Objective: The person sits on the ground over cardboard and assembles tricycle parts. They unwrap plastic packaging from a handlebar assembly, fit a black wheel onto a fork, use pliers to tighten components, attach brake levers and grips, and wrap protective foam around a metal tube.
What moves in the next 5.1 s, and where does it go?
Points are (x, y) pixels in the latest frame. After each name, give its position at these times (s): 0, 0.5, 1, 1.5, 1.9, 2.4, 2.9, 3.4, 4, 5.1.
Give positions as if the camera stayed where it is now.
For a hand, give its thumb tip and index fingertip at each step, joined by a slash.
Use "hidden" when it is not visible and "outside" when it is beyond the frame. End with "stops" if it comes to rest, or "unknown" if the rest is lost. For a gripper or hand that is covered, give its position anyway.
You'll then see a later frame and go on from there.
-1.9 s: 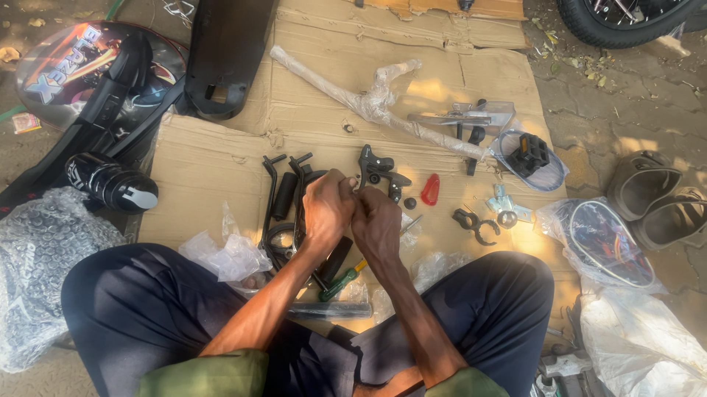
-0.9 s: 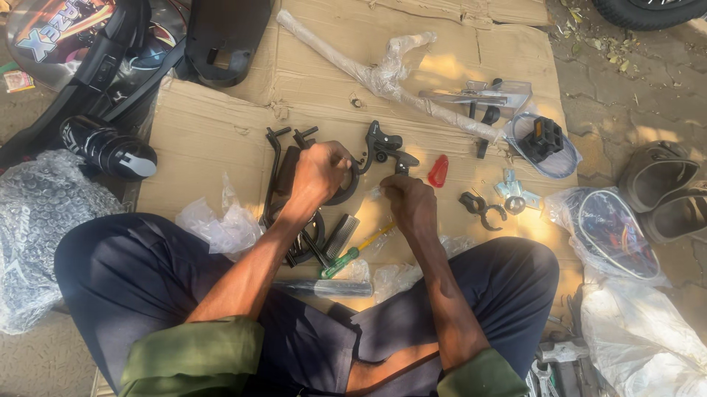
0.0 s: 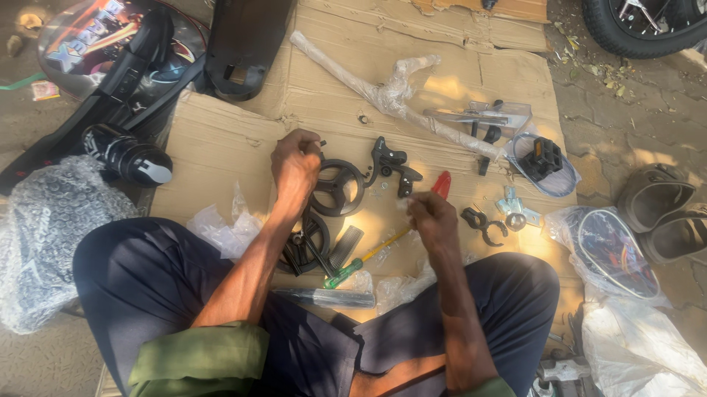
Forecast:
black three-spoke training wheel: (336, 187) (336, 187) (331, 188) (324, 188) (338, 169) (372, 144) (374, 144) (345, 121) (325, 107) (343, 136)
bent black training wheel bracket: (306, 221) (306, 226) (298, 192) (283, 133) (295, 131) (274, 202) (276, 201) (293, 176) (314, 144) (310, 216)
left hand: (320, 126)/(322, 122) (341, 146)/(312, 131) (310, 122)/(298, 117) (305, 123)/(291, 100) (315, 129)/(308, 105) (348, 162)/(354, 129) (345, 160)/(353, 129) (339, 150)/(358, 133) (357, 161)/(343, 100) (353, 152)/(369, 159)
right hand: (410, 200)/(406, 198) (401, 217)/(403, 210) (326, 222)/(351, 159) (325, 222)/(344, 157) (351, 185)/(363, 148) (422, 147)/(393, 124) (393, 168)/(414, 113) (396, 149)/(413, 129) (386, 183)/(388, 179) (383, 146)/(382, 131)

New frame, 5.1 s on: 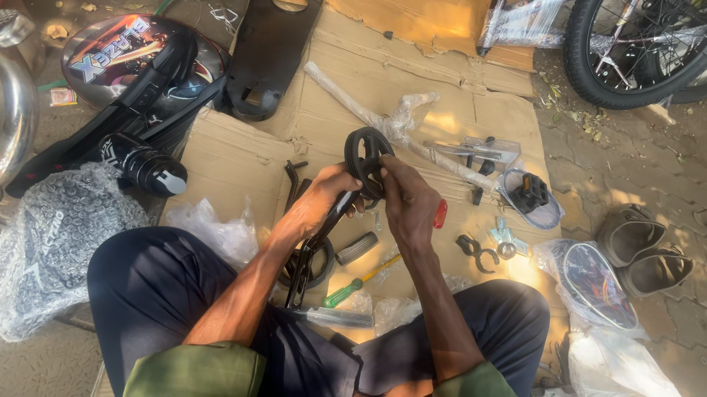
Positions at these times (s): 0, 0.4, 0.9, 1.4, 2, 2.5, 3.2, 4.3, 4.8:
black three-spoke training wheel: (369, 162) (359, 153) (365, 166) (372, 181) (371, 182) (375, 189) (369, 183) (333, 151) (339, 127)
bent black training wheel bracket: (320, 234) (318, 235) (269, 220) (267, 226) (266, 229) (266, 228) (266, 233) (285, 219) (283, 216)
left hand: (360, 177)/(374, 183) (361, 162)/(365, 174) (359, 182)/(358, 162) (368, 195)/(360, 188) (368, 196)/(362, 191) (374, 202)/(364, 198) (370, 182)/(365, 187) (336, 170)/(335, 160) (343, 136)/(340, 118)
right hand: (386, 173)/(386, 158) (394, 212)/(395, 206) (375, 213)/(379, 215) (406, 186)/(404, 180) (394, 190)/(395, 175) (391, 186)/(395, 179) (410, 210)/(405, 202) outside outside

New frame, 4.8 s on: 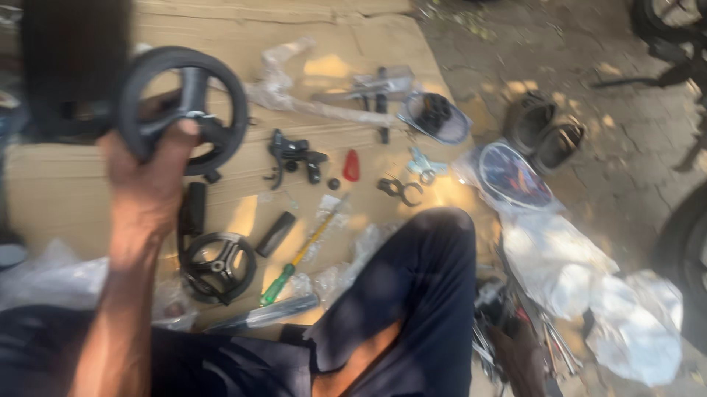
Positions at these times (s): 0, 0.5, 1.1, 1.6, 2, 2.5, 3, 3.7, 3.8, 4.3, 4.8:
black three-spoke training wheel: (182, 112) (169, 106) (188, 124) (200, 130) (209, 137) (227, 148) (196, 124) (215, 132) (217, 133) (198, 168) (137, 142)
bent black training wheel bracket: (164, 234) (153, 232) (89, 176) (87, 169) (90, 161) (79, 199) (112, 182) (127, 182) (129, 182) (144, 197) (156, 210)
dark combination pliers: (510, 309) (400, 213) (282, 181) (294, 187) (297, 190) (293, 176) (306, 186) (280, 207) (278, 209) (258, 235) (228, 256)
left hand: (189, 122)/(181, 101) (171, 134)/(163, 99) (186, 150)/(192, 114) (199, 156)/(201, 116) (207, 161)/(206, 118) (225, 171)/(217, 159) (200, 146)/(188, 105) (211, 157)/(211, 122) (213, 156)/(212, 123) (163, 118)/(204, 142) (137, 110)/(154, 110)
right hand: (490, 328)/(501, 333) (404, 231)/(382, 226) (288, 191)/(279, 202) (302, 194)/(294, 199) (298, 199)/(296, 209) (339, 206)/(298, 151) (311, 190)/(299, 191) (302, 207)/(257, 213) (300, 209)/(253, 214) (285, 230)/(239, 243) (251, 252)/(213, 266)

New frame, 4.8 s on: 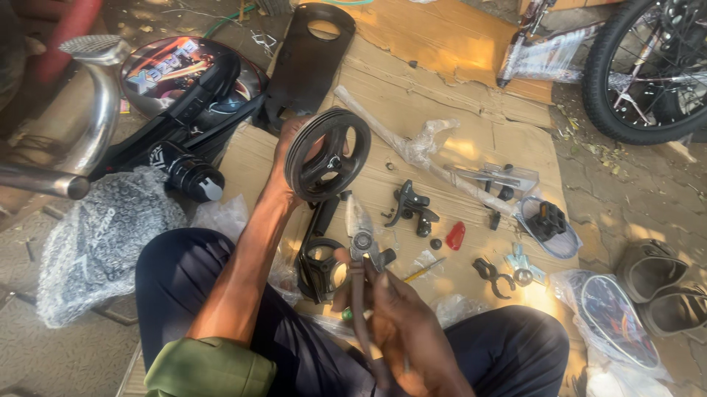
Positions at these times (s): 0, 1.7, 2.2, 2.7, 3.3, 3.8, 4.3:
black three-spoke training wheel: (328, 156) hidden hidden hidden (342, 146) (334, 133) (331, 117)
bent black training wheel bracket: (313, 207) hidden hidden hidden hidden (296, 188) (299, 188)
dark combination pliers: (363, 268) (398, 266) stops
right hand: (383, 273)/(341, 269) outside outside outside (510, 305)/(526, 285) (522, 286)/(537, 266) (523, 315)/(537, 293)

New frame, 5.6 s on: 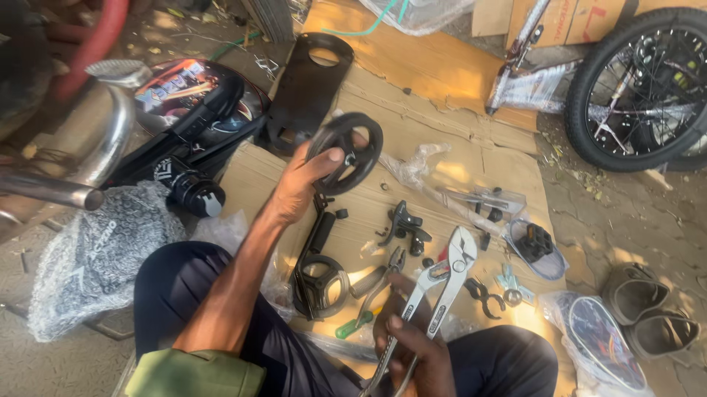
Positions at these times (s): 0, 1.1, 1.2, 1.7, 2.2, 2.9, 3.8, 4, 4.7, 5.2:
black three-spoke training wheel: (345, 153) (363, 192) (363, 193) (363, 187) (320, 152) (326, 157) (341, 168) (337, 167) (318, 154) (364, 182)
silver groove-joint pliers: (434, 298) (348, 263) (347, 263) (362, 262) (321, 263) (261, 247) (280, 253) (288, 255) (355, 316) (353, 317)
left hand: (338, 156)/(354, 140) (341, 151)/(380, 187) (342, 151)/(379, 187) (343, 148)/(377, 180) (272, 128)/(323, 130) (275, 132)/(323, 136) (295, 143)/(338, 149) (289, 144)/(331, 148) (279, 115)/(319, 127) (358, 154)/(372, 176)
right hand: (397, 322)/(402, 285) (393, 269)/(347, 263) (392, 269)/(347, 262) (362, 269)/(353, 263) (376, 274)/(331, 254) (346, 246)/(284, 230) (326, 252)/(296, 235) (328, 246)/(289, 235) (364, 326)/(371, 306) (427, 259)/(434, 249)

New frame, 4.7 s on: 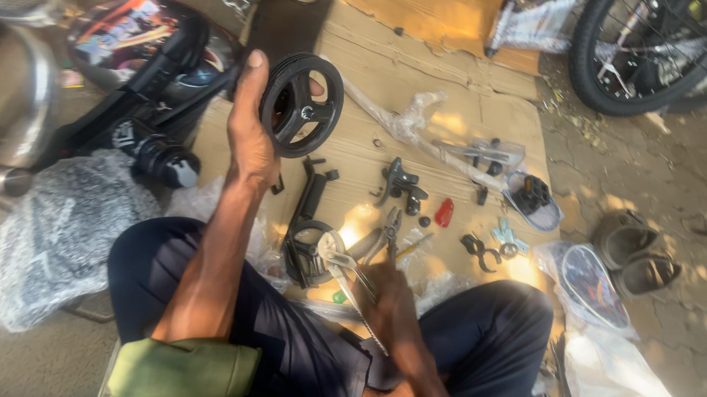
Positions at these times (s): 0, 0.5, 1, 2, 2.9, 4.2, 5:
black three-spoke training wheel: (302, 106) (356, 137) (370, 144) (381, 141) (328, 100) (369, 154) (352, 136)
bent black training wheel bracket: (276, 181) (279, 170) (287, 181) (292, 182) (311, 185) (306, 243) (333, 217)
dark combination pliers: (388, 239) (388, 239) (388, 239) (388, 239) (383, 236) (413, 183) (378, 233)
small round black cap: (424, 222) (431, 212) (365, 162) hidden (329, 96) (374, 151) (356, 130)
left hand: (250, 57)/(301, 72) (349, 104)/(365, 130) (351, 124)/(367, 140) (372, 150)/(371, 145) (279, 76)/(333, 116) (339, 119)/(366, 170) (315, 110)/(359, 143)
right hand: (362, 285)/(368, 265) (423, 215)/(431, 204) (372, 174)/(384, 152) (377, 166)/(382, 162) (362, 253)/(392, 238) (392, 222)/(413, 199) (366, 254)/(386, 238)

